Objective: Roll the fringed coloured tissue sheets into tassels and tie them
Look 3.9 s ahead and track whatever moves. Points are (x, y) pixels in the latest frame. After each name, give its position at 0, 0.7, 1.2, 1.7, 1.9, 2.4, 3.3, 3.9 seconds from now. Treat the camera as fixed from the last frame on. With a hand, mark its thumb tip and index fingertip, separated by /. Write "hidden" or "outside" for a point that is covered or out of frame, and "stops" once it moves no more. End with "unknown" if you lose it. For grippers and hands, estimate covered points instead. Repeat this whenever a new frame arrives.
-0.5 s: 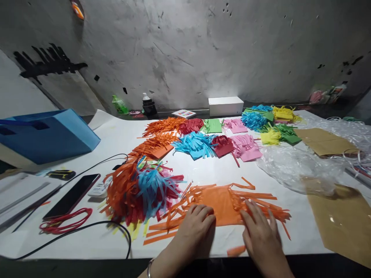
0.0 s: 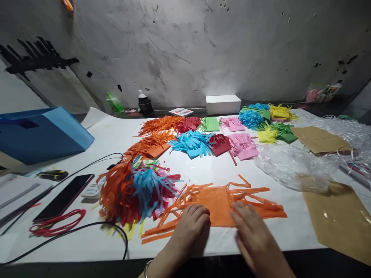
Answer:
orange fringed tissue sheet: (216, 205) (216, 213) (216, 231) (217, 226) (215, 225) (215, 238) (221, 245) (221, 248)
left hand: (207, 218)/(210, 222) (206, 229)/(211, 228) (205, 241)/(210, 248) (203, 216)/(200, 225) (202, 217)/(200, 224) (206, 235)/(209, 241) (211, 249)/(213, 249) (204, 238)/(207, 244)
right hand: (248, 226)/(236, 211) (230, 228)/(223, 227) (235, 240)/(227, 242) (230, 215)/(227, 210) (224, 231)/(218, 230) (227, 240)/(218, 237) (230, 250)/(228, 248) (241, 245)/(235, 248)

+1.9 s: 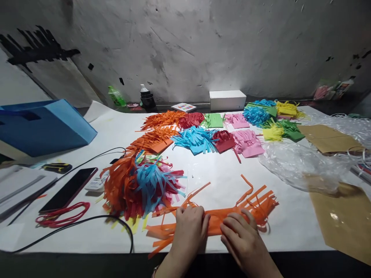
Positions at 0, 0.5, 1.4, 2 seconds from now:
orange fringed tissue sheet: (217, 222) (217, 233) (223, 241) (223, 244)
left hand: (205, 214)/(203, 221) (209, 232)/(212, 238) (215, 246)/(216, 246) (207, 235)/(210, 241)
right hand: (228, 229)/(222, 227) (232, 239)/(221, 235) (234, 249)/(232, 246) (245, 243)/(238, 246)

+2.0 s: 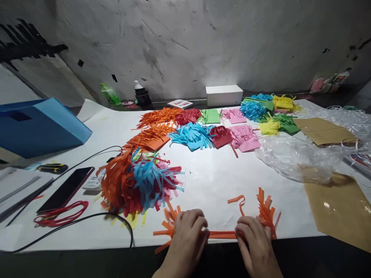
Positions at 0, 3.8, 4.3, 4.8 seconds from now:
orange fringed tissue sheet: (221, 235) hidden hidden (292, 238)
left hand: (205, 227)/(208, 233) (283, 167)/(279, 168) (284, 173)/(281, 173) (279, 205)/(271, 198)

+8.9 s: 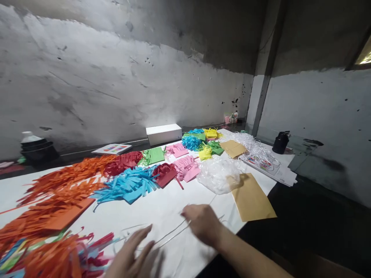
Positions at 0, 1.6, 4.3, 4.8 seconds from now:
long white string: (165, 236) (159, 233) (167, 244) (166, 244)
left hand: (151, 241)/(148, 230) (137, 230)/(138, 239) unknown
right hand: (185, 214)/(186, 219) (179, 237)/(176, 245) (211, 173)/(213, 171) (209, 174)/(211, 171)

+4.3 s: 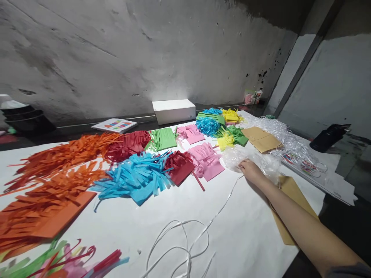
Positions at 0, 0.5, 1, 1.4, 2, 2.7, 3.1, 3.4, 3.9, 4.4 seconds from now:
long white string: (185, 247) (184, 247) (183, 267) outside outside outside outside outside outside outside
right hand: (236, 169)/(237, 165) (234, 170)/(235, 166) (228, 264)/outside outside outside outside outside outside outside outside

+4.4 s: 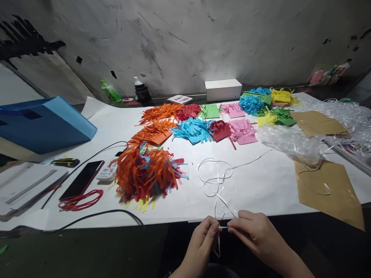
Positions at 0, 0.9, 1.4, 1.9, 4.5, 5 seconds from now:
bunch of multicoloured tissue tassels: (147, 171) (147, 171) (147, 171) (147, 171) (163, 175) (167, 176)
long white string: (217, 187) (216, 186) (215, 187) (216, 186) (209, 169) (209, 169)
left hand: (218, 222)/(218, 235) (225, 237)/(224, 251) (219, 229)/(222, 241) (235, 232)/(228, 246) (129, 165)/(137, 156) (144, 136)/(141, 133)
right hand: (231, 226)/(228, 231) (234, 231)/(233, 240) (226, 239)/(227, 248) (246, 211)/(246, 222) (181, 175)/(184, 173) unknown

